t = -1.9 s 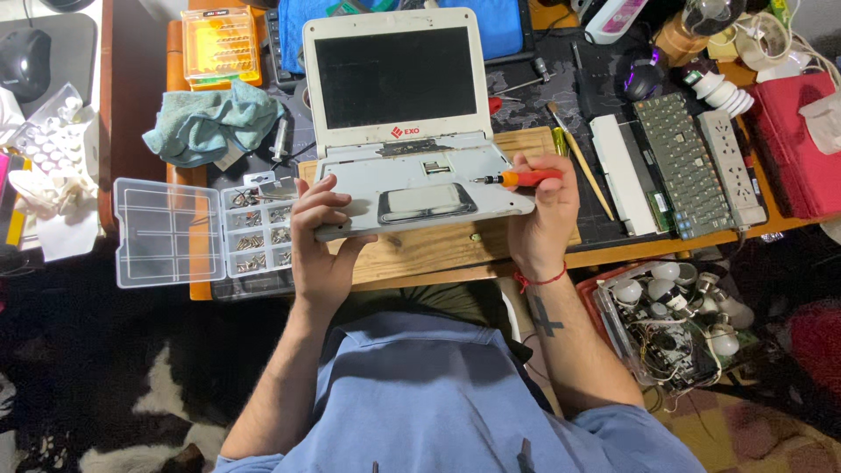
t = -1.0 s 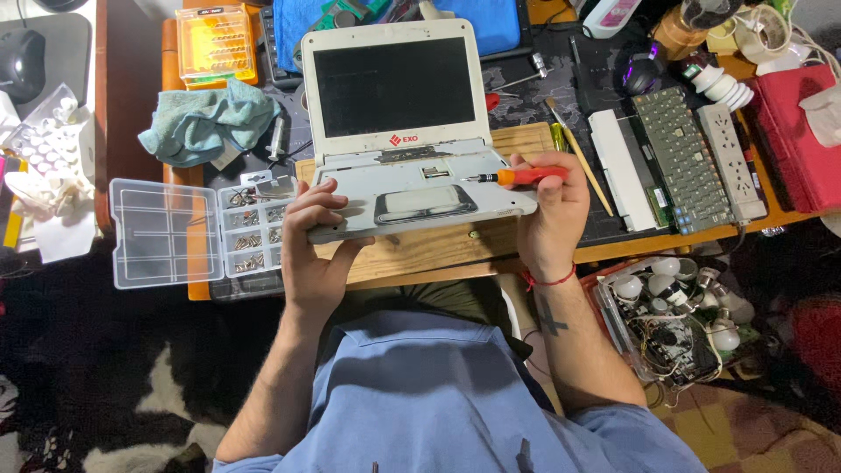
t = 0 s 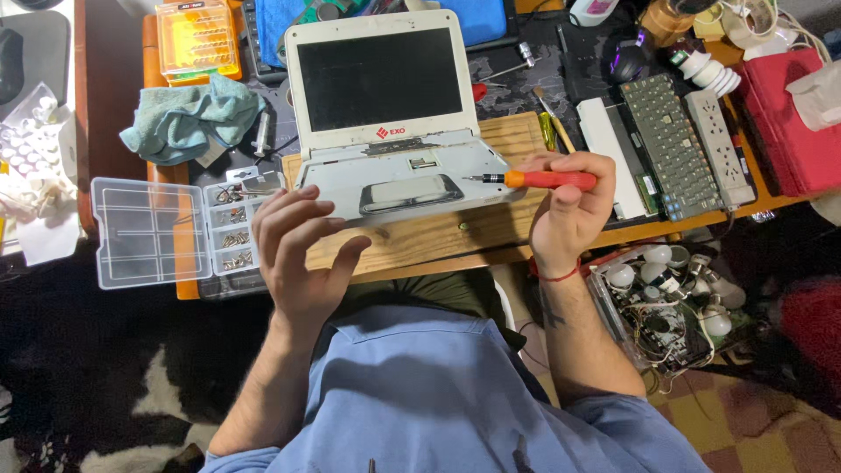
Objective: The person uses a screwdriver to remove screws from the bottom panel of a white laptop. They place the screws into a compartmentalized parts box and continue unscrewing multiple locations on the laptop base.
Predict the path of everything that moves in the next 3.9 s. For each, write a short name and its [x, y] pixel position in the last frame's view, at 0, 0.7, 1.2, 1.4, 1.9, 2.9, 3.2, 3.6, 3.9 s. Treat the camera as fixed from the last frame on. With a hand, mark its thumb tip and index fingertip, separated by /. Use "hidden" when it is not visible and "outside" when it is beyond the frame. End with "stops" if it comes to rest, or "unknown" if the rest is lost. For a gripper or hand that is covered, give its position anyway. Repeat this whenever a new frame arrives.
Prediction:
white EXO laptop: [392, 138] [407, 140] stops
red and orange screwdriver: [531, 179] [554, 175] [557, 193] [566, 197] [561, 189] [589, 210] [578, 215] stops
left hand: [370, 232]/[336, 218] [479, 221]/[492, 204] [470, 206]/[500, 200] [472, 208]/[497, 205] [470, 208]/[495, 203] [474, 204]/[497, 202] [478, 204]/[496, 202] [471, 206]/[494, 201] [468, 206]/[493, 199]
right hand: [575, 192]/[560, 167] [586, 194]/[592, 169] [546, 189]/[571, 187] [549, 190]/[569, 186] [546, 198]/[560, 176] [572, 207]/[577, 199] [549, 210]/[565, 202] stops

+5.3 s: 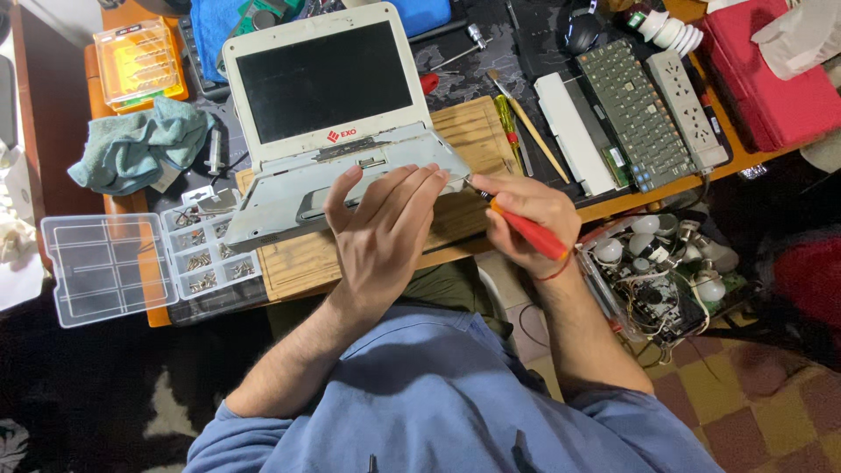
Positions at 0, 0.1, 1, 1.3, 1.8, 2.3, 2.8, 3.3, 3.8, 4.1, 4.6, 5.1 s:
white EXO laptop: [342, 141] [343, 141] [340, 140] [340, 140] [341, 140] [340, 141] [340, 141] [340, 142] [338, 143] [331, 146] [299, 154] [286, 156]
red and orange screwdriver: [515, 221] [510, 228] [532, 184] [531, 185] [529, 170] [530, 167] [518, 189] [509, 231] [526, 194] [520, 192] [369, 234] [271, 262]
left hand: [421, 188]/[442, 173] [421, 187]/[441, 174] [420, 197]/[439, 178] [423, 197]/[441, 179] [423, 196]/[442, 177] [421, 195]/[439, 175] [421, 195]/[439, 174] [423, 195]/[441, 174] [421, 196]/[425, 173] [412, 206]/[405, 179] [299, 234]/[268, 212] [274, 243]/[221, 248]
right hand: [478, 206]/[489, 198] [477, 208]/[487, 198] [499, 187]/[513, 178] [502, 189]/[518, 179] [495, 181]/[506, 169] [498, 177]/[505, 166] [481, 195]/[487, 180] [470, 218]/[478, 209] [496, 191]/[504, 180] [486, 193]/[505, 180] [333, 244]/[334, 224] [236, 269]/[229, 259]

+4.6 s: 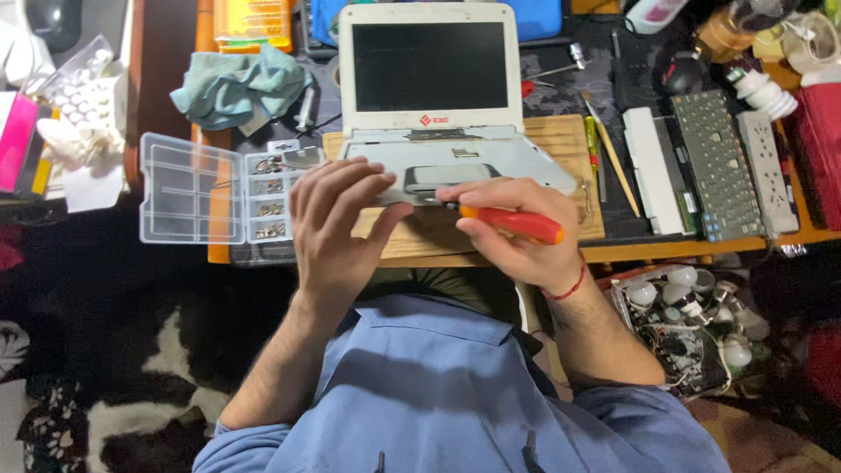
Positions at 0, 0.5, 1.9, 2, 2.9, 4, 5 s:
white EXO laptop: [435, 126] [409, 126] [403, 125] [403, 126] [407, 127] stops
red and orange screwdriver: [493, 217] [398, 222] [384, 232] [383, 246] [390, 228] [396, 236] [460, 228]
left hand: [408, 203]/[393, 175] [369, 207]/[326, 200] [371, 199]/[342, 156] [371, 197]/[339, 151] [374, 202]/[328, 192] [375, 195]/[336, 181] [380, 201]/[323, 194]
right hand: [453, 219]/[462, 200] [359, 221]/[359, 210] [349, 224]/[344, 211] [353, 226]/[343, 213] [351, 219]/[357, 207] [366, 222]/[359, 210] [422, 220]/[437, 207]

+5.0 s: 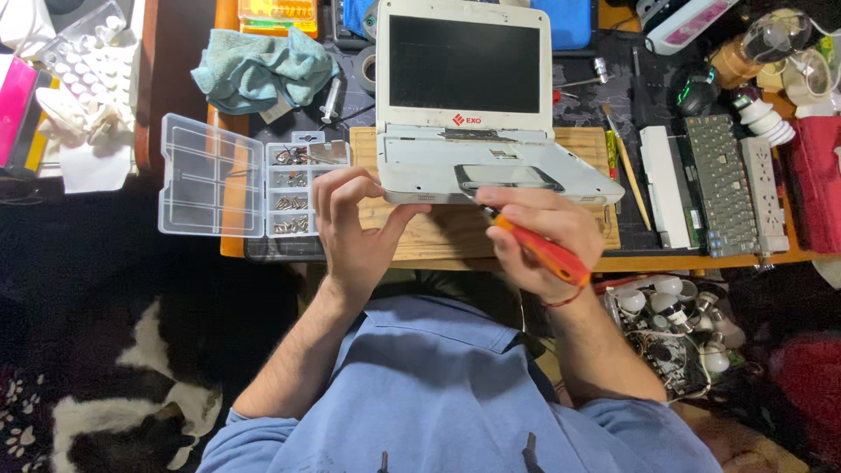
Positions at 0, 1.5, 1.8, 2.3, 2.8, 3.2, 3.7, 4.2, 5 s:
white EXO laptop: [468, 126] [480, 125] [481, 124] [480, 123] [480, 123] [479, 124] [482, 124] [488, 121] [494, 120]
red and orange screwdriver: [524, 238] [538, 244] [510, 264] [539, 245] [529, 224] [507, 259] [518, 254] [592, 224] [608, 222]
left hand: [426, 203]/[374, 193] [439, 206]/[422, 164] [439, 206]/[425, 163] [439, 210]/[424, 163] [438, 208]/[424, 162] [440, 207]/[425, 163] [440, 205]/[424, 159] [458, 217]/[443, 173] [465, 209]/[425, 145]
right hand: [485, 227]/[500, 215] [497, 219]/[500, 213] [481, 229]/[487, 225] [495, 234]/[509, 217] [485, 212]/[493, 202] [468, 223]/[473, 212] [472, 238]/[485, 222] [545, 219]/[562, 205] [562, 220]/[572, 207]

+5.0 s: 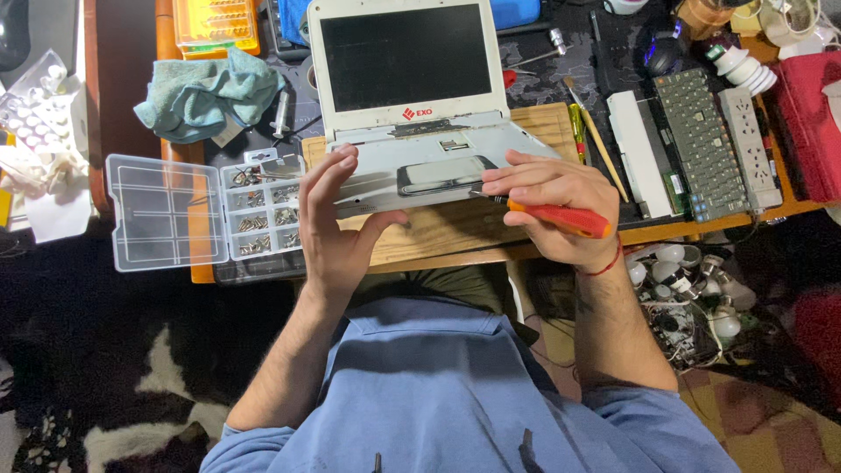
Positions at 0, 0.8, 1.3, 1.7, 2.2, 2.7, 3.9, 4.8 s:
white EXO laptop: [419, 120] [424, 120] [431, 121] [430, 116] [428, 114] [431, 133] [438, 133] [441, 137]
red and orange screwdriver: [541, 212] [534, 226] [530, 250] [526, 230] [555, 182] [559, 205] [572, 234] [565, 237]
left hand: [408, 213]/[350, 156] [405, 214]/[359, 163] [389, 211]/[355, 171] [409, 220]/[372, 175] [394, 210]/[336, 155] [401, 212]/[336, 173] [438, 192]/[475, 181] [462, 198]/[469, 208]
right hand: [495, 215]/[504, 200] [482, 218]/[491, 207] [477, 231]/[485, 222] [479, 235]/[485, 218] [525, 194]/[533, 170] [528, 217]/[537, 193] [529, 232]/[536, 217] [517, 223]/[523, 219]

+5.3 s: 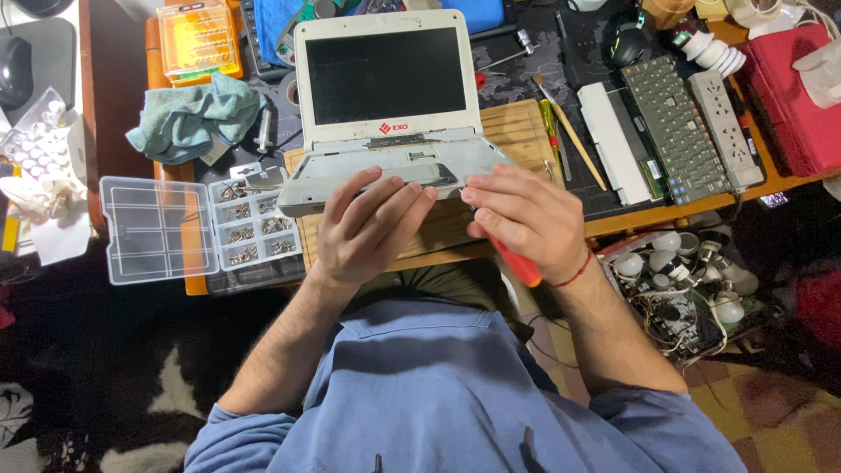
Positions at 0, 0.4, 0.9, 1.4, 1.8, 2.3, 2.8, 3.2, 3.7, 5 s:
red and orange screwdriver: [505, 250] [496, 257] [488, 258] [503, 246] [518, 224] [521, 189] [544, 208] [543, 224] [524, 247] [515, 223]
left hand: [422, 188]/[427, 195] [422, 188]/[428, 196] [412, 184]/[431, 195] [416, 190]/[428, 196] [407, 194]/[411, 199] [421, 191]/[433, 199] [418, 194]/[441, 195] [433, 194]/[452, 199] [448, 187]/[446, 194] [424, 199]/[429, 206]
right hand: [462, 217]/[468, 214] [469, 218]/[465, 223] [474, 215]/[464, 221] [460, 226]/[473, 213] [472, 225]/[485, 207] [479, 197]/[489, 185] [496, 210]/[508, 189] [499, 217]/[512, 201] [488, 215]/[495, 210] [469, 222]/[480, 201]

